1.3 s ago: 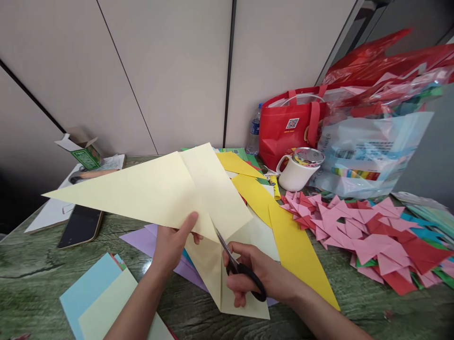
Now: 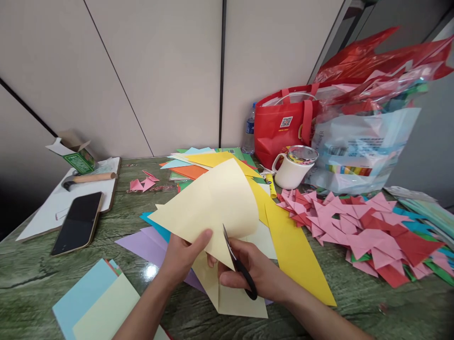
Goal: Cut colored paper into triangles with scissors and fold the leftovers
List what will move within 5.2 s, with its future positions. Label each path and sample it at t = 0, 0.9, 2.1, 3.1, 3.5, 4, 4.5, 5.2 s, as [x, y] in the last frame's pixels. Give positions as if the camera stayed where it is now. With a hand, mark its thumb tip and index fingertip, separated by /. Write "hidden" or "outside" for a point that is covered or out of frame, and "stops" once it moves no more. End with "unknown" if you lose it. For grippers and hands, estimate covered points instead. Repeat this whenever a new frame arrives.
black-handled scissors: [235, 260] [240, 262] [242, 266] [241, 263] [242, 263] [243, 265] [244, 265] [242, 255]
pale yellow folded sheet: [211, 206] [208, 208] [209, 209] [201, 202] [202, 202] [202, 203] [202, 203] [208, 207]
left hand: [213, 231]/[213, 246] [216, 233]/[209, 260] [213, 231]/[209, 251] [211, 233]/[211, 247] [212, 232]/[210, 251] [213, 233]/[213, 250] [212, 233]/[214, 250] [219, 238]/[217, 262]
right hand: [225, 287]/[217, 267] [217, 274]/[214, 265] [218, 271]/[221, 265] [215, 272]/[215, 263] [218, 273]/[219, 263] [214, 270]/[214, 264] [216, 270]/[214, 266] [216, 263]/[211, 259]

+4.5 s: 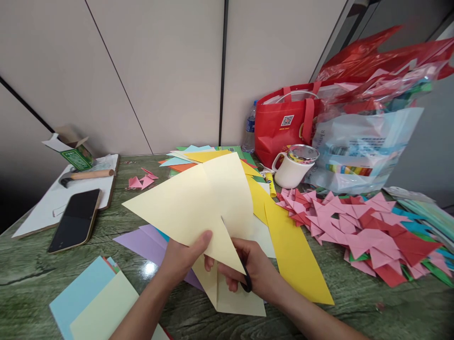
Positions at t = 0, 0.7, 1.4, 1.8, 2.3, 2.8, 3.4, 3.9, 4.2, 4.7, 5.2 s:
black-handled scissors: [243, 264] [241, 254] [240, 252] [242, 255] [232, 222] [235, 221] [234, 223] [235, 223] [241, 239] [243, 242] [245, 247]
pale yellow folded sheet: [201, 201] [207, 205] [207, 205] [204, 205] [195, 204] [200, 206] [199, 206] [201, 208] [205, 211] stops
left hand: [211, 231]/[212, 249] [218, 237]/[216, 261] [217, 236]/[214, 258] [209, 229]/[208, 238] [209, 227]/[208, 249] [211, 230]/[216, 243] [211, 232]/[206, 256] [212, 231]/[208, 256] [215, 235]/[216, 250] [216, 236]/[216, 254] [216, 235]/[216, 255]
right hand: [214, 269]/[212, 265] [214, 262]/[210, 258] [217, 261]/[210, 255] [218, 259]/[212, 252] [216, 267]/[217, 252] [218, 262]/[216, 246] [218, 264]/[218, 250] [217, 262]/[217, 245] [219, 259]/[220, 243] [220, 261]/[221, 243] [222, 257]/[221, 246]

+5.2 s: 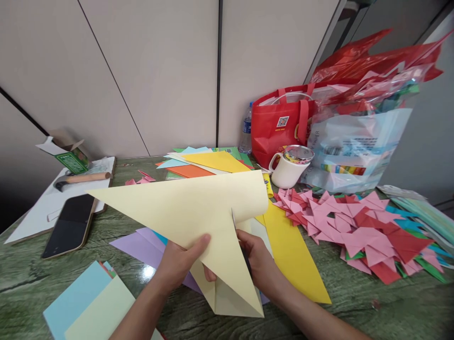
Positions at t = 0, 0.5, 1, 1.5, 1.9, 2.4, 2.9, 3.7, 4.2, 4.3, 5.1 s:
black-handled scissors: [242, 248] [243, 249] [243, 249] [245, 252] [244, 242] [245, 240] [246, 244] [248, 248] [249, 249] [249, 250] [250, 233]
pale yellow folded sheet: [201, 212] [201, 212] [200, 212] [202, 212] [208, 224] [209, 223] [209, 223] [209, 222] [209, 222] [209, 222] [213, 230]
left hand: [213, 237]/[213, 257] [212, 237]/[215, 251] [212, 238]/[212, 261] [195, 219]/[188, 199] [197, 226]/[193, 210] [198, 227]/[195, 213] [198, 225]/[194, 208] [198, 225]/[190, 205] [198, 226]/[191, 205] [199, 226]/[190, 204] [199, 224]/[195, 206]
right hand: [219, 259]/[218, 248] [218, 259]/[221, 250] [220, 253]/[216, 247] [218, 256]/[215, 242] [220, 252]/[219, 231] [220, 251]/[221, 232] [222, 248]/[220, 234] [223, 246]/[221, 235] [223, 244]/[221, 236] [223, 246]/[221, 236] [224, 244]/[224, 226]

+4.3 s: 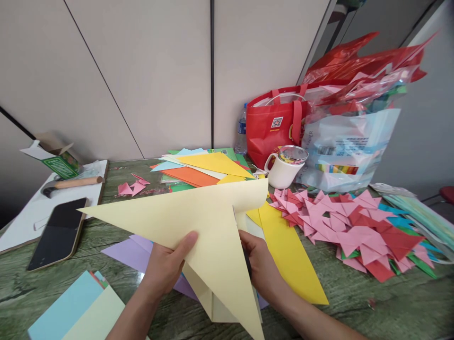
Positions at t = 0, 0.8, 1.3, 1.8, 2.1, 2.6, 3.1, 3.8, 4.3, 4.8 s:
black-handled scissors: [246, 255] [246, 237] [247, 243] [249, 248] [250, 250] [246, 211] [251, 239] stops
pale yellow folded sheet: [205, 227] [209, 235] [208, 235] [209, 235] [209, 234] [212, 238] stops
left hand: [194, 232]/[185, 209] [194, 230]/[190, 210] [194, 230]/[188, 208] [194, 230]/[188, 210] [193, 230]/[186, 207] [198, 234]/[196, 216] [200, 234]/[195, 212] [198, 234]/[190, 210] [199, 234]/[190, 210] [198, 234]/[193, 213]
right hand: [219, 252]/[217, 241] [220, 250]/[220, 231] [220, 249]/[220, 233] [223, 244]/[223, 235] [225, 243]/[225, 238] [225, 245]/[225, 229] [225, 243]/[226, 227] [229, 241]/[230, 234] [227, 244]/[230, 231] [229, 239]/[232, 233]

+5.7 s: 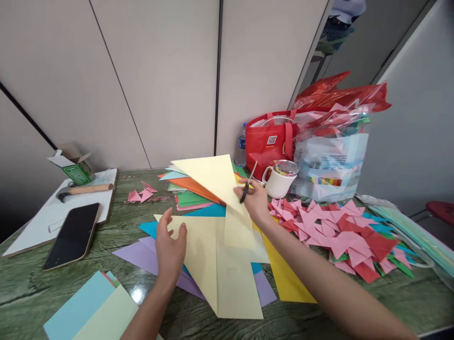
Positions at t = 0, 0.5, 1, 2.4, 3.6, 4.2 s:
black-handled scissors: [247, 186] [232, 220] [218, 233] [251, 221] [243, 240] [244, 240]
pale yellow folded sheet: [216, 264] [216, 264] [214, 246] [210, 211] [212, 208] [204, 206]
right hand: [234, 187]/[238, 183] [219, 220]/[224, 214] [224, 241]/[215, 226] [235, 222]/[243, 218] [224, 242]/[232, 230] [225, 239]/[230, 229]

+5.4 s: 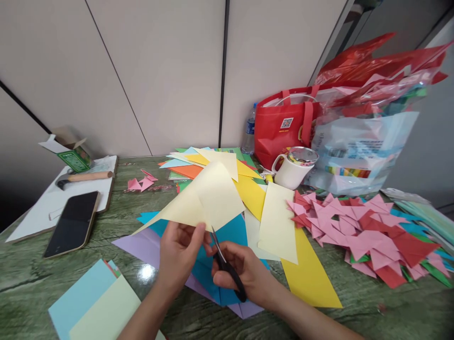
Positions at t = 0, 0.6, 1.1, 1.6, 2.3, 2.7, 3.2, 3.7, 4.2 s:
left hand: [208, 224]/[201, 223] [212, 227]/[204, 231] [213, 230]/[205, 231] [214, 229]/[206, 233] [214, 230]/[206, 234] [215, 229]/[207, 232] [211, 227]/[206, 233] [214, 232]/[208, 242] [214, 231]/[207, 246]
right hand: [213, 281]/[210, 260] [215, 285]/[213, 262] [215, 285]/[214, 261] [216, 285]/[214, 263] [213, 284]/[216, 265] [211, 288]/[216, 268] [210, 284]/[215, 267] [212, 290]/[214, 261] [211, 289]/[217, 267]

